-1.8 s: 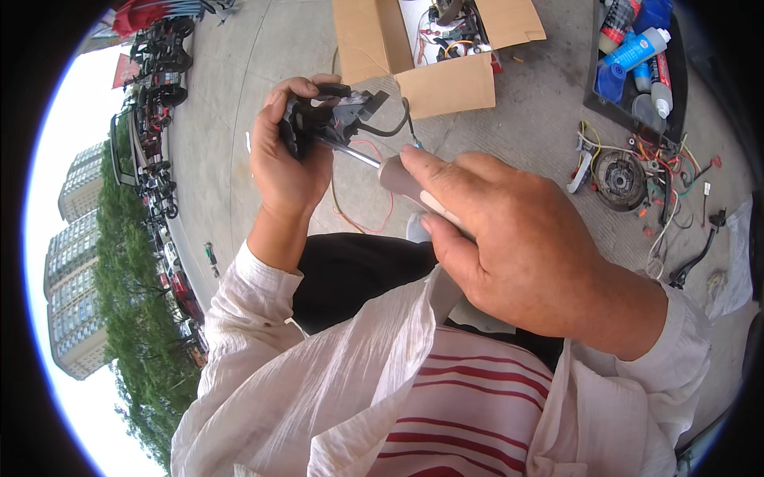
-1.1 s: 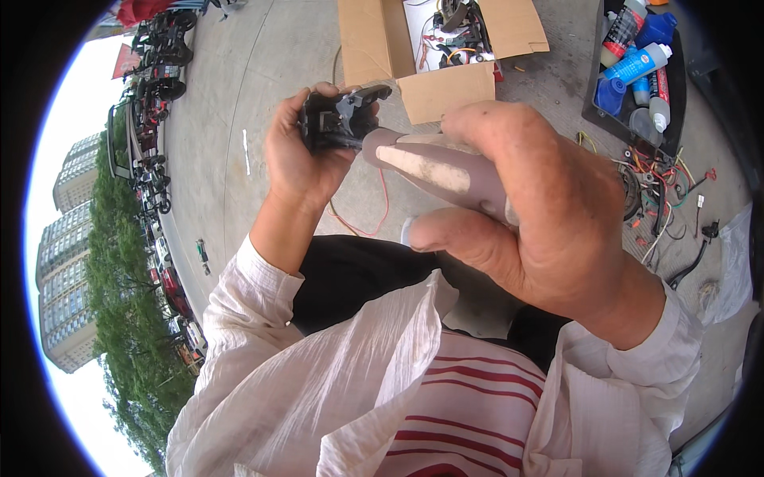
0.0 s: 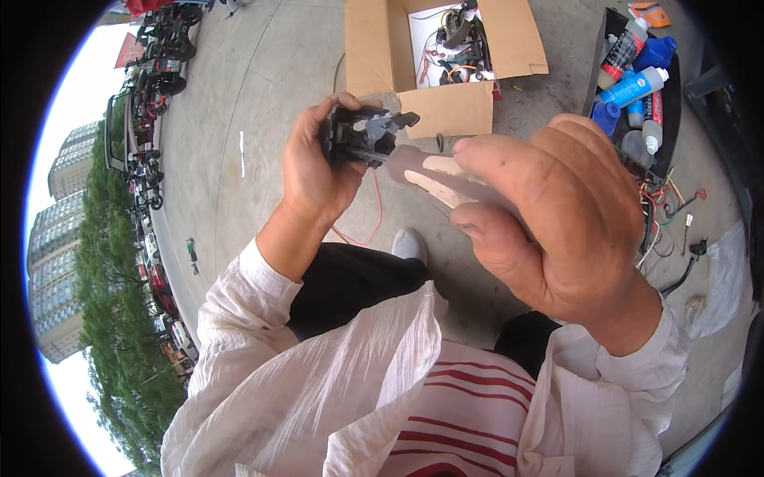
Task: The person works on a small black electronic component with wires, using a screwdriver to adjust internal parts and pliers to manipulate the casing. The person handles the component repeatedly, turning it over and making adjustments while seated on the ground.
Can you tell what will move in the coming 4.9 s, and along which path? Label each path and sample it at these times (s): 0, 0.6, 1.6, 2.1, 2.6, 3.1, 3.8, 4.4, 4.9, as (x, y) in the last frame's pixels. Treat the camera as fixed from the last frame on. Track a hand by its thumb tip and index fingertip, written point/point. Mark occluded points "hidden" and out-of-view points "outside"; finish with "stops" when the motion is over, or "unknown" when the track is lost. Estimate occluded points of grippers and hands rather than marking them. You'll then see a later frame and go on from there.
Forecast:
black switch housing with wire: (362, 134) (362, 133) (367, 135) (362, 135) (364, 133) (362, 134) (347, 124) (336, 118) (334, 104)
screwdriver with brown and beige handle: (408, 165) (409, 165) (411, 167) (407, 172) (412, 164) (407, 174) (389, 184) (391, 165) (536, 103)
left hand: (325, 102)/(352, 104) (326, 101)/(355, 104) (329, 101)/(357, 105) (327, 103)/(358, 106) (326, 100)/(356, 105) (320, 100)/(356, 101) (294, 99)/(333, 93) (284, 99)/(321, 88) (287, 104)/(322, 70)
right hand: (473, 220)/(481, 145) (453, 225)/(467, 137) (480, 229)/(474, 164) (491, 234)/(471, 175) (479, 224)/(474, 156) (448, 240)/(465, 178) (443, 270)/(458, 246) (477, 228)/(466, 165) (487, 171)/(483, 161)

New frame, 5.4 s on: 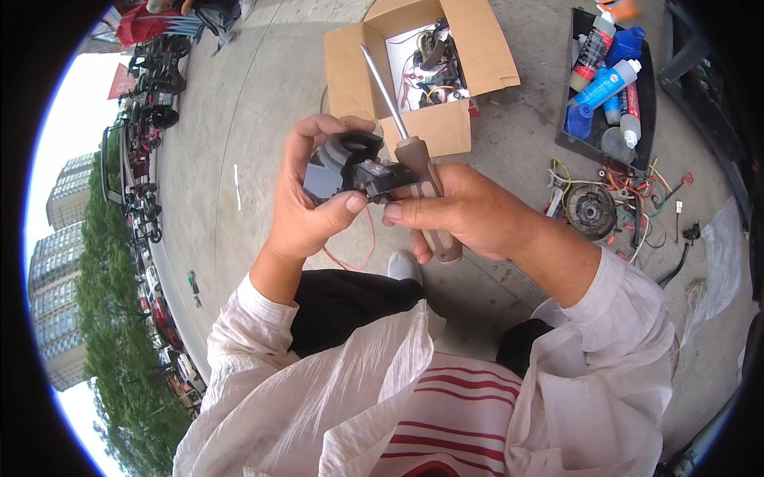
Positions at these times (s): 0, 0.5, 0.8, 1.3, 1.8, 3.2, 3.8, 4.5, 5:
black switch housing with wire: (352, 169) (397, 196) (397, 217) (386, 203) (379, 207) (360, 166) (407, 194) (425, 200) (390, 173)
screwdriver with brown and beige handle: (412, 153) (471, 178) (471, 203) (481, 179) (465, 146) (505, 133) (451, 169) (457, 186) (503, 133)
left hand: (362, 198)/(348, 124) (387, 240)/(410, 169) (402, 264)/(407, 188) (366, 232)/(405, 181) (336, 202)/(414, 185) (393, 212)/(345, 120) (404, 235)/(402, 148) (413, 205)/(404, 190) (344, 145)/(395, 141)
right hand: (390, 212)/(383, 204) (433, 208)/(439, 223) (437, 228)/(440, 242) (447, 212)/(444, 222) (437, 171)/(435, 167) (487, 202)/(477, 151) (424, 231)/(438, 156) (443, 231)/(443, 185) (458, 178)/(463, 169)

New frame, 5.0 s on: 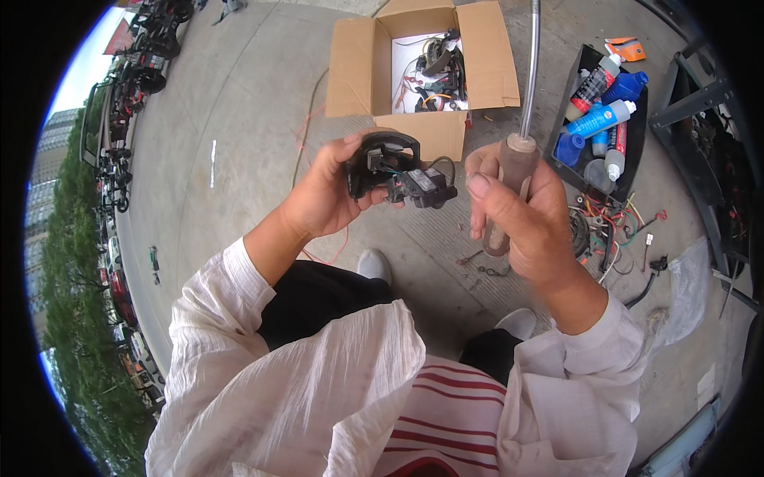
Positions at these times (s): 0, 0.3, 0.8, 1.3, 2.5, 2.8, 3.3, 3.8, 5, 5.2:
black switch housing with wire: (394, 169) (394, 164) (382, 153) (359, 139) (358, 140) (354, 140) (351, 139) (346, 136) stops
screwdriver with brown and beige handle: (519, 151) (508, 167) (484, 172) (450, 216) (413, 212) (411, 212) (411, 207) (405, 194) stops
left hand: (356, 134)/(402, 139) (345, 122)/(406, 137) (329, 108)/(396, 124) (304, 101)/(368, 108) (314, 105)/(362, 108) (304, 108)/(353, 107) (300, 107)/(348, 103) (296, 106)/(351, 103) (291, 107)/(347, 103) (290, 108)/(347, 103)
right hand: (472, 184)/(475, 177) (471, 190)/(468, 174) (484, 209)/(476, 160) (481, 271)/(460, 192) (448, 264)/(438, 205) (444, 246)/(423, 209) (443, 244)/(435, 212) (449, 273)/(479, 215) (443, 274)/(466, 229) (461, 259)/(477, 226)

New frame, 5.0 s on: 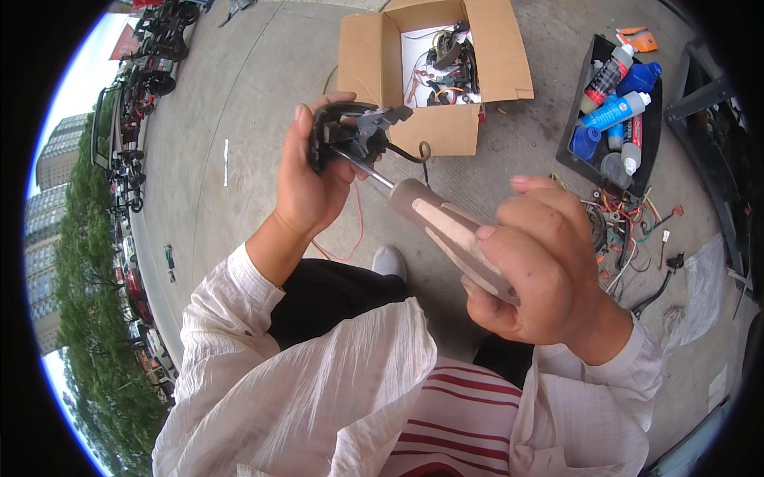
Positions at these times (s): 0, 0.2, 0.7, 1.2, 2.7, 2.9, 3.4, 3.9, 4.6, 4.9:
black switch housing with wire: (352, 135) (351, 134) (347, 132) (354, 136) (348, 132) (351, 133) (358, 132) (370, 138) (428, 221) (433, 222)
screwdriver with brown and beige handle: (407, 197) (412, 193) (407, 189) (408, 199) (416, 184) (424, 179) (428, 173) (508, 195) (483, 202) (476, 211)
left hand: (294, 105)/(353, 98) (293, 106)/(352, 98) (292, 105)/(349, 97) (297, 106)/(354, 100) (295, 105)/(351, 97) (294, 106)/(348, 96) (304, 106)/(355, 96) (332, 108)/(377, 111) (424, 246)/(434, 194) (440, 255)/(438, 204)
right hand: (455, 277)/(477, 231) (473, 261)/(489, 228) (464, 264)/(480, 221) (457, 275)/(477, 236) (473, 251)/(497, 198) (493, 235)/(497, 173) (501, 231)/(511, 171) (501, 225)/(505, 199) (463, 236)/(466, 242) (466, 242)/(460, 199)

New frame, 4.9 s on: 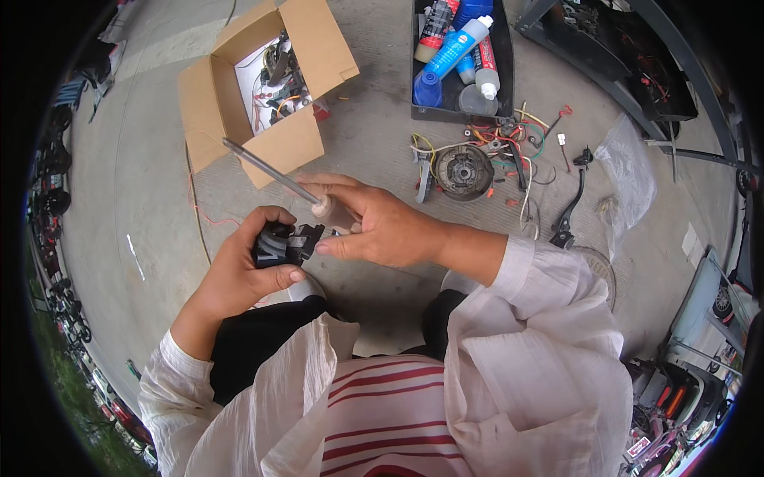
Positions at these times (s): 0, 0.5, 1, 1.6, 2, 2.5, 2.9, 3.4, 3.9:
black switch housing with wire: (284, 243) (253, 213) (270, 222) (276, 205) (295, 206) (266, 227) (255, 259) (108, 321) hidden
screwdriver with brown and beige handle: (328, 210) (385, 199) (400, 202) (415, 205) stops
left hand: (301, 271)/(287, 223) (236, 207)/(254, 184) (221, 218)/(279, 182) (275, 212)/(285, 181) (276, 205)/(296, 183) (246, 231)/(265, 196) (230, 266)/(255, 211) (154, 430)/(117, 183) unknown
right hand: (319, 248)/(297, 210) (379, 226)/(382, 215) (318, 255)/(303, 171) (488, 64)/outside unknown

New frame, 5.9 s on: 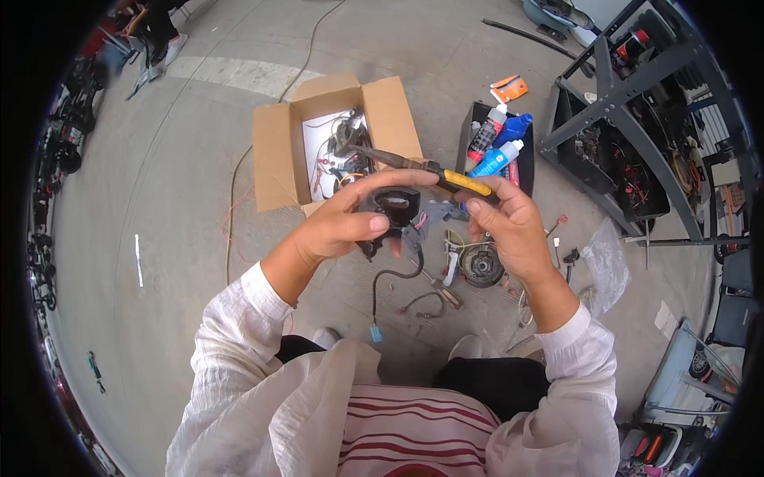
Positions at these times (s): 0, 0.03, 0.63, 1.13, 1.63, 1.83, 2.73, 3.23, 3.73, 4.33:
black switch housing with wire: (392, 215) (369, 222) (333, 229) (332, 238) (333, 245) (332, 246) (332, 252) (329, 253) stops
yellow-handled needle-nose pliers: (430, 171) (408, 178) (390, 270) (360, 288) (349, 284) (347, 284) (343, 293) (342, 296) (357, 285) (355, 281)
left hand: (391, 220)/(437, 182) (372, 228)/(417, 195) (316, 225)/(337, 210) (324, 256)/(337, 222) (318, 256)/(336, 225) (320, 261)/(337, 229) (319, 259)/(346, 239) (315, 250)/(347, 235) (325, 225)/(344, 248) (327, 231)/(342, 247)
right hand: (489, 198)/(478, 184) (455, 216)/(453, 207) (387, 293)/(378, 287) (373, 311)/(369, 294) (356, 306)/(359, 292) (346, 300)/(360, 294) (363, 285)/(365, 315) (361, 289)/(360, 319) (353, 296)/(365, 296) (355, 298)/(367, 289)

